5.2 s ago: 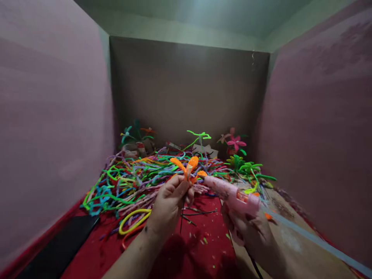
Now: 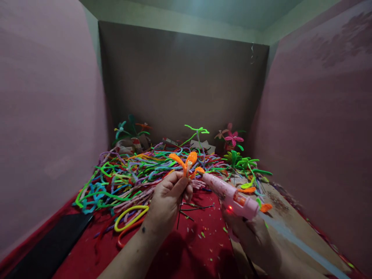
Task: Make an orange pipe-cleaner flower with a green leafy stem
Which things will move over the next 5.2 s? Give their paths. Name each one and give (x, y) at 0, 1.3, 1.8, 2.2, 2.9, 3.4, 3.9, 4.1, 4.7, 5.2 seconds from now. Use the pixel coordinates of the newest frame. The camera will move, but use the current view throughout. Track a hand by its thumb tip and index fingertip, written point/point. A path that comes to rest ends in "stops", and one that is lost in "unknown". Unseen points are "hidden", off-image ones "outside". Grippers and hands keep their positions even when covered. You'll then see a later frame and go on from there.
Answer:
orange pipe-cleaner flower: (187, 166) (188, 165) (194, 169) (194, 170) (202, 173) (210, 178) (209, 179) (209, 180) (212, 186) (217, 195)
pink hot glue gun: (234, 199) hidden (284, 209) (294, 216) stops
left hand: (188, 177)/(190, 186) (193, 178)/(191, 185) (197, 181)/(197, 187) (197, 182)/(196, 189) (202, 187)/(205, 195) (204, 191)/(204, 190) (205, 193)/(204, 196) (207, 195)/(208, 196) (214, 199)/(212, 200) (220, 207)/(222, 218)

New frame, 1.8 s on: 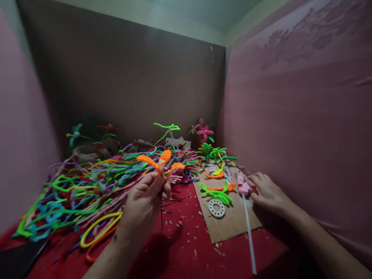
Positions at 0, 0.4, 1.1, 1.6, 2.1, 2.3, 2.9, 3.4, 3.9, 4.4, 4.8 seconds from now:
orange pipe-cleaner flower: (161, 166) (160, 167) (169, 168) (176, 172) (176, 172) (176, 173) (178, 178) (181, 185) (179, 176) (166, 165) (169, 165)
left hand: (164, 176)/(165, 181) (163, 177)/(163, 184) (169, 181)/(173, 187) (172, 184)/(173, 183) (173, 186)/(173, 188) (175, 187)/(176, 188) (180, 189)/(180, 190) (184, 194)/(188, 203) (177, 188)/(175, 206) (171, 180)/(173, 190) (172, 181)/(175, 191)
right hand: (254, 188)/(247, 183) (185, 181)/(185, 190) (177, 176)/(175, 180) (176, 179)/(177, 177) (176, 182)/(177, 178) (177, 182)/(179, 181) (181, 184)/(181, 187) (186, 196)/(186, 192) (192, 187)/(186, 179) (234, 178)/(235, 183) (232, 178)/(227, 178)

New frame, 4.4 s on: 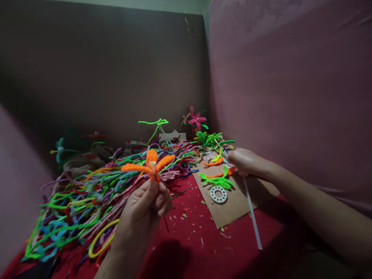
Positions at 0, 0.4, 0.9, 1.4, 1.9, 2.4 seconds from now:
orange pipe-cleaner flower: (152, 167) (155, 166) (155, 166) (153, 167) (170, 171) (175, 171)
orange pipe-cleaner petal: (230, 171) (230, 171) (220, 171) (218, 158) (188, 180) (193, 183)
left hand: (159, 181)/(164, 191) (161, 182)/(166, 192) (160, 182)/(167, 192) (161, 181)/(167, 188) (176, 185)/(182, 194) (181, 187)/(185, 194)
right hand: (232, 162)/(234, 167) (231, 163)/(226, 163) (229, 164)/(226, 162) (224, 149)/(219, 149) (197, 177)/(189, 175) (195, 182)/(191, 185)

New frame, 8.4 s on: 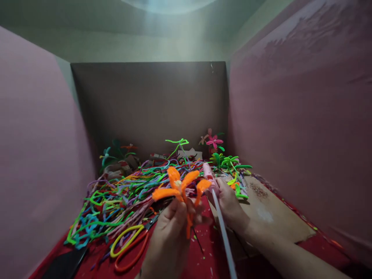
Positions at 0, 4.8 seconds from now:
orange pipe-cleaner flower: (177, 187) (160, 180)
pink hot glue gun: (210, 179) (270, 195)
orange pipe-cleaner petal: (202, 187) (183, 182)
left hand: (187, 204)/(189, 208) (163, 196)/(163, 189)
right hand: (210, 187)/(210, 190) (269, 201)/(269, 198)

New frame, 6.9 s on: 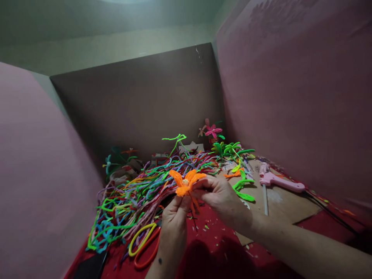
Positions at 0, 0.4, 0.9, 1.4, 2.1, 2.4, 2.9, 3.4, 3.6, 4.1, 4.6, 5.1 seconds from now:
orange pipe-cleaner flower: (185, 184) (187, 184) (188, 192) (191, 197) (190, 192) stops
orange pipe-cleaner petal: (198, 179) (197, 181) (199, 189) (201, 198) (202, 192) (201, 195) (201, 191) (202, 193) (201, 190) (204, 194) (201, 196) (203, 193)
left hand: (190, 197)/(191, 188) (191, 198)/(192, 190) (193, 205)/(201, 217) (195, 209)/(205, 221) (195, 204)/(201, 209) (195, 201)/(203, 209) (195, 202)/(200, 206) (194, 204)/(199, 203) (195, 202)/(201, 205) (198, 202)/(203, 211) (197, 203)/(205, 204) (194, 202)/(199, 202)
right hand: (192, 194)/(188, 192) (190, 194)/(191, 194) (194, 204)/(195, 207) (195, 210)/(197, 204) (194, 200)/(196, 202) (197, 200)/(199, 207) (196, 196)/(199, 201) (199, 200)/(197, 212) (198, 198)/(194, 206) (196, 202)/(199, 201) (203, 200)/(205, 213) (198, 199)/(200, 207)

